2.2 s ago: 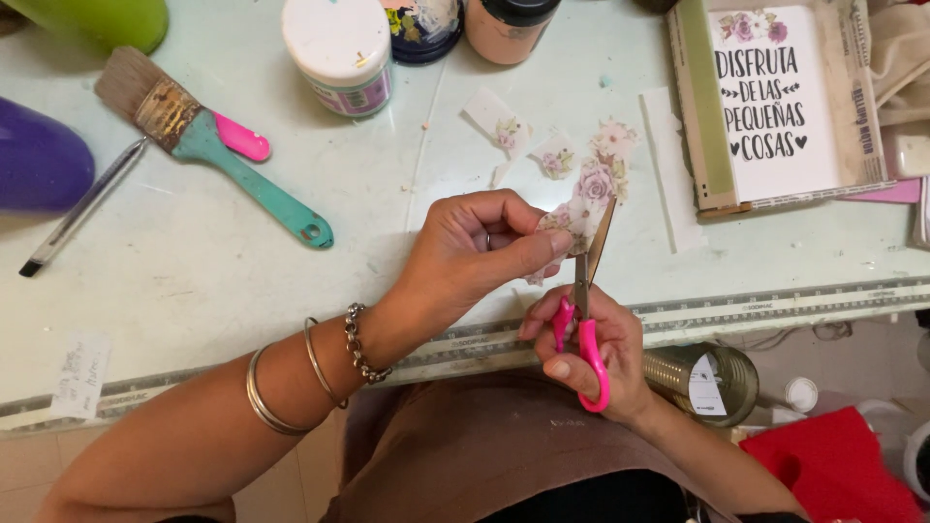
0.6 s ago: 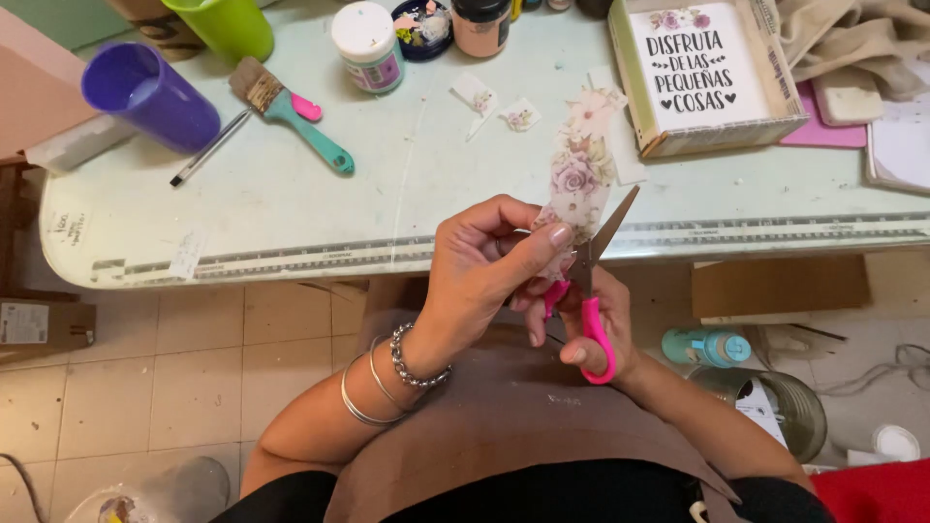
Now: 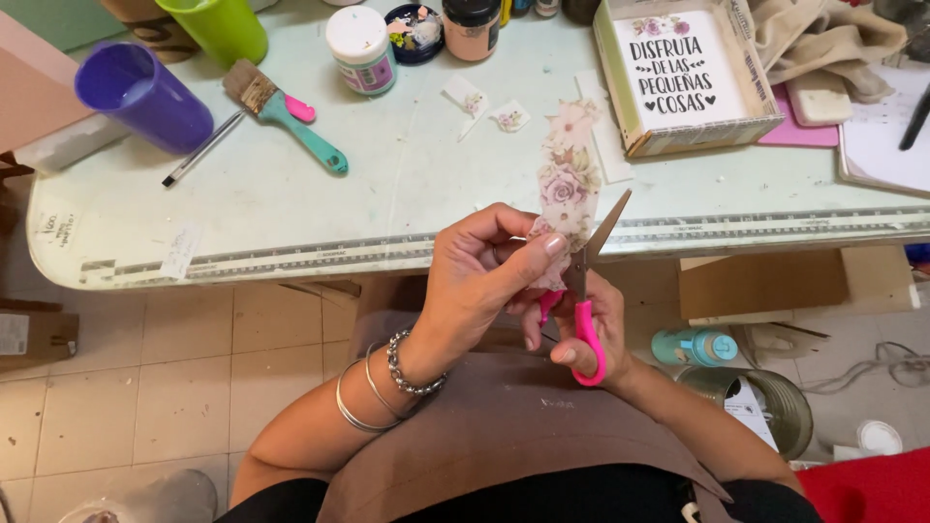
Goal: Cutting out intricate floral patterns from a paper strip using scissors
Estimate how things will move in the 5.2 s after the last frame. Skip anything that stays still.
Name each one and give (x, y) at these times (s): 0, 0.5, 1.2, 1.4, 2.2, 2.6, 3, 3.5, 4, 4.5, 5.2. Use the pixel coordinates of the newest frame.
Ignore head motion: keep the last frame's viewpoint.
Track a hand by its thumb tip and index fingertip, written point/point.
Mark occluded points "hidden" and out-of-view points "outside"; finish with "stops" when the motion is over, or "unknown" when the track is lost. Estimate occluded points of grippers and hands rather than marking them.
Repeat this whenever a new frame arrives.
pink-handled scissors: (578, 273) (577, 262) (579, 249) (648, 215) (611, 132) (534, 242) (530, 220) (533, 222) (534, 223) (537, 225) (553, 222)
floral paper strip: (565, 196) (559, 215) (542, 239) (561, 227) (531, 147) (500, 128) (520, 146) (522, 143) (525, 145) (532, 149) (521, 157)
left hand: (553, 242)/(549, 244) (554, 230)/(550, 236) (551, 226)/(535, 233) (541, 221)/(533, 216) (509, 165)/(506, 172) (491, 151)/(484, 167) (504, 174)/(495, 197) (509, 172)/(501, 195) (509, 177)/(500, 199) (510, 182)/(502, 197) (522, 192)/(515, 194)
right hand: (552, 359)/(531, 284) (548, 340)/(535, 273) (537, 319)/(535, 275) (572, 254)/(603, 225) (563, 159)/(576, 158) (513, 304)/(505, 263) (506, 281)/(499, 242) (503, 284)/(500, 240) (502, 285)/(502, 249) (505, 284)/(509, 251) (518, 282)/(512, 237)

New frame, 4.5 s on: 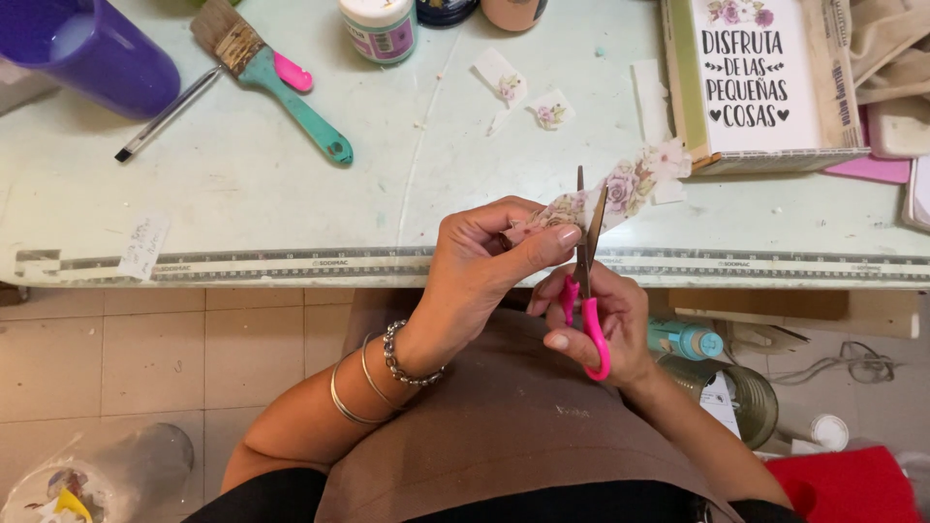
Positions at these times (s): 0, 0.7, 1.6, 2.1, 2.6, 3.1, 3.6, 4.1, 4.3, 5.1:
pink-handled scissors: (584, 272) (608, 278) (606, 281) (593, 277) (598, 277) (605, 270) (606, 269) (606, 268) (607, 268) (691, 241)
floral paper strip: (604, 200) (589, 208) (581, 225) (571, 206) (582, 212) (580, 224) stops
left hand: (572, 239)/(557, 251) (587, 255)/(574, 252) (584, 242)/(572, 254) (569, 225)/(584, 215) (579, 243)/(577, 223) (593, 258)/(582, 244) (597, 254)/(580, 247) (596, 261)/(576, 250) (594, 256)/(574, 249) (585, 254)/(579, 242)
right hand: (541, 340)/(545, 295) (561, 347)/(554, 285) (566, 364)/(558, 291) (561, 358)/(548, 293) (572, 365)/(549, 293) (574, 359)/(552, 289) (567, 356)/(555, 292) (561, 343)/(550, 294) (560, 346)/(551, 297) (625, 275)/(637, 250)

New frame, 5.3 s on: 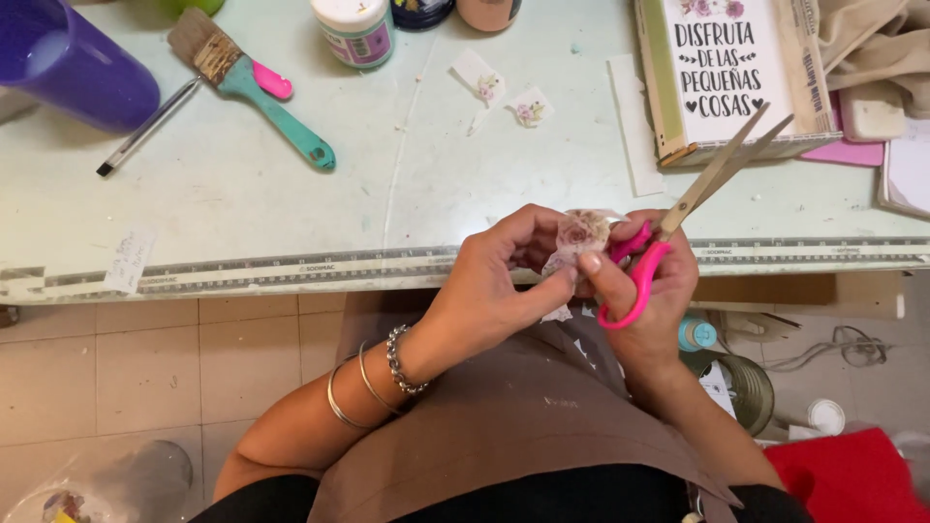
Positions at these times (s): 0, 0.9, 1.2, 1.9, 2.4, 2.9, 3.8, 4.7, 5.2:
pink-handled scissors: (670, 222) (563, 292) (570, 289) (577, 292) (577, 289) (576, 288) (578, 289) (598, 285) (602, 281)
floral paper strip: (578, 240) (552, 193) (568, 211) (579, 225) (581, 223) (582, 221) (584, 223) (572, 242) (589, 271)
left hand: (576, 264)/(578, 238) (538, 213)/(537, 219) (550, 235)/(545, 238) (563, 254)/(557, 256) (565, 255)/(558, 254) (563, 254)/(554, 256) (565, 246)/(556, 241) (576, 267)/(559, 268) (584, 271)/(569, 270)
right hand: (597, 254)/(625, 235) (532, 364)/(525, 310) (540, 367)/(530, 309) (541, 371)/(532, 304) (538, 361)/(534, 306) (536, 359)/(538, 313) (537, 356)/(539, 312) (565, 372)/(543, 306) (562, 364)/(553, 299)

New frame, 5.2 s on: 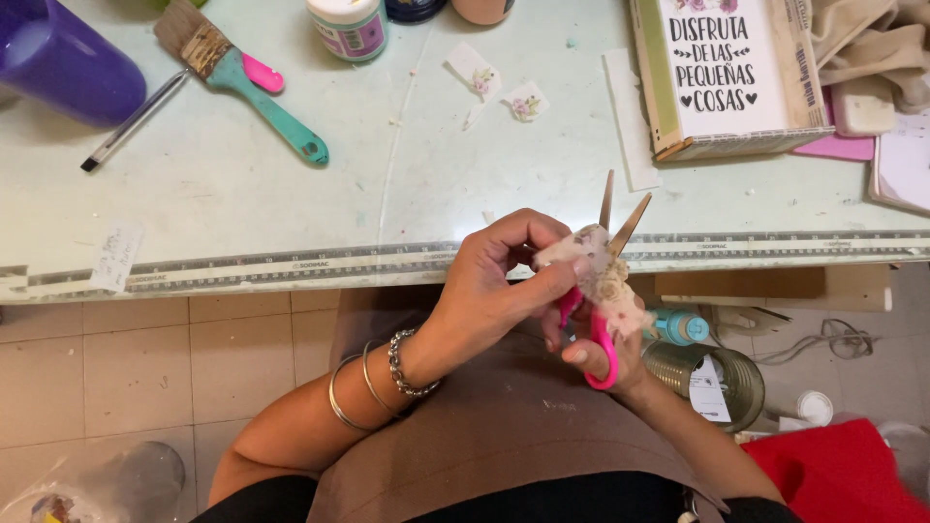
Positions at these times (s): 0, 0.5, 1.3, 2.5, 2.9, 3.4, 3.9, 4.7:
pink-handled scissors: (600, 276) (601, 276) (600, 276) (593, 277) (592, 277) (586, 277) (581, 276) (577, 276)
floral paper strip: (590, 266) (592, 267) (583, 259) (576, 258) (575, 258) (562, 255) stops
left hand: (585, 265)/(569, 264) (584, 279)/(566, 281) (588, 273)/(569, 272) (589, 256)/(567, 273) (587, 257)/(566, 271) (581, 261)/(553, 276) (579, 255)/(551, 271) (572, 254)/(554, 265)
right hand: (561, 359)/(551, 295) (566, 364)/(556, 283) (567, 364)/(548, 311) (563, 367)/(545, 296) (559, 363)/(541, 299) (568, 379)/(535, 302) (559, 375)/(534, 305) (551, 365)/(537, 313)

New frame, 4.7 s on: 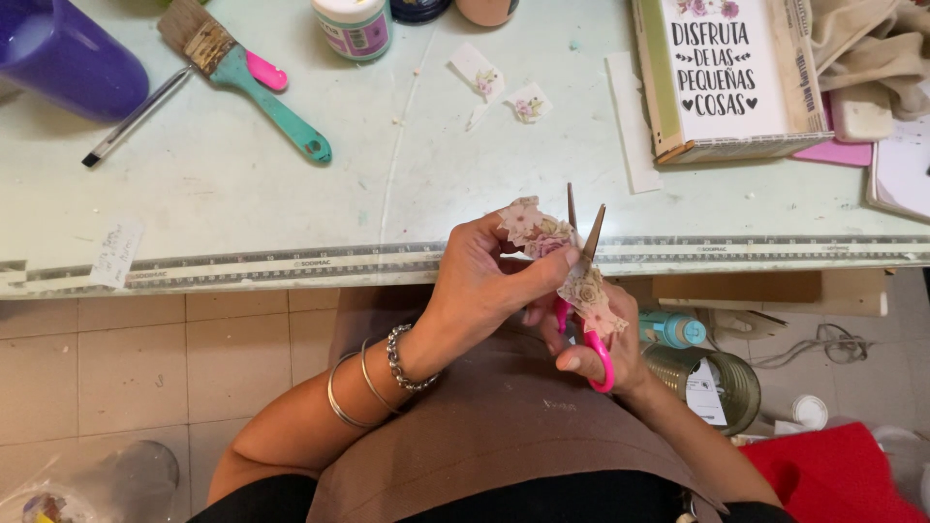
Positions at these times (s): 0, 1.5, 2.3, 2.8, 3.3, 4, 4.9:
floral paper strip: (564, 256) (567, 257) (575, 261) (559, 258) (566, 249) (578, 255) (590, 259)
right hand: (553, 364)/(539, 313) (581, 369)/(537, 319) (567, 361)/(544, 319) (563, 360)/(544, 322) (558, 357)/(552, 344) (556, 359)/(551, 346) (552, 351)/(552, 338)

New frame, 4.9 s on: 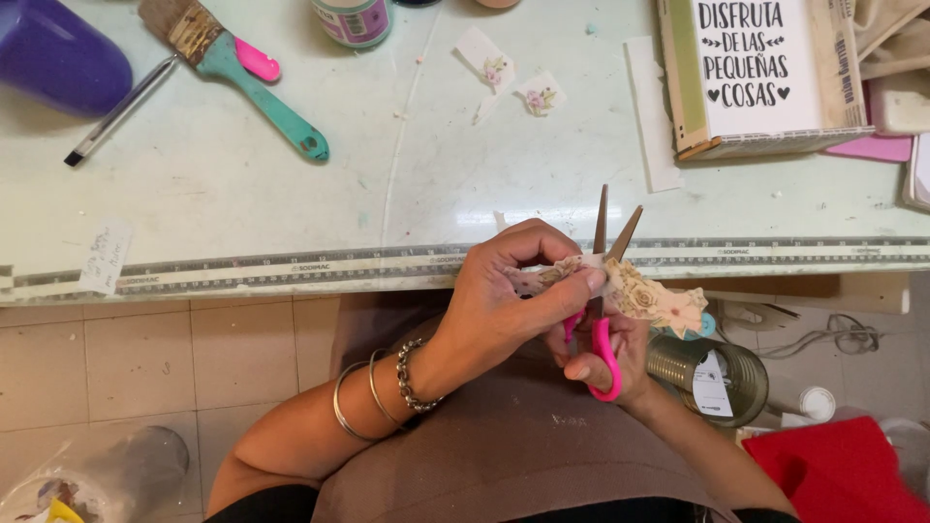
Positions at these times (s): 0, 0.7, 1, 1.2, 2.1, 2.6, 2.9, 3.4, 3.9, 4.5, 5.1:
pink-handled scissors: (599, 286) (667, 281) (692, 272) (649, 267) (584, 295) (582, 289) (584, 287) (581, 289) (575, 291) (574, 291) (578, 301)
floral paper strip: (607, 279) (578, 268) (559, 290) (563, 298) (583, 215) (594, 220) (592, 222) (588, 224) (583, 234) (578, 234) (579, 259)
left hand: (595, 274)/(576, 290) (572, 272)/(552, 271) (548, 316)/(552, 256) (552, 323)/(552, 255) (549, 238)/(554, 240) (559, 247)/(567, 251) (558, 251)/(565, 251) (557, 249)/(559, 253) (556, 251)/(553, 254) (557, 256)/(556, 259) (564, 268)/(555, 288)
right hand: (564, 369)/(563, 351) (632, 355)/(609, 279) (600, 314)/(633, 281) (573, 306)/(607, 285) (548, 361)/(538, 301) (544, 359)/(541, 310) (547, 357)/(543, 309) (544, 358)/(541, 310) (539, 360)/(536, 318) (537, 359)/(537, 320) (566, 389)/(534, 325)

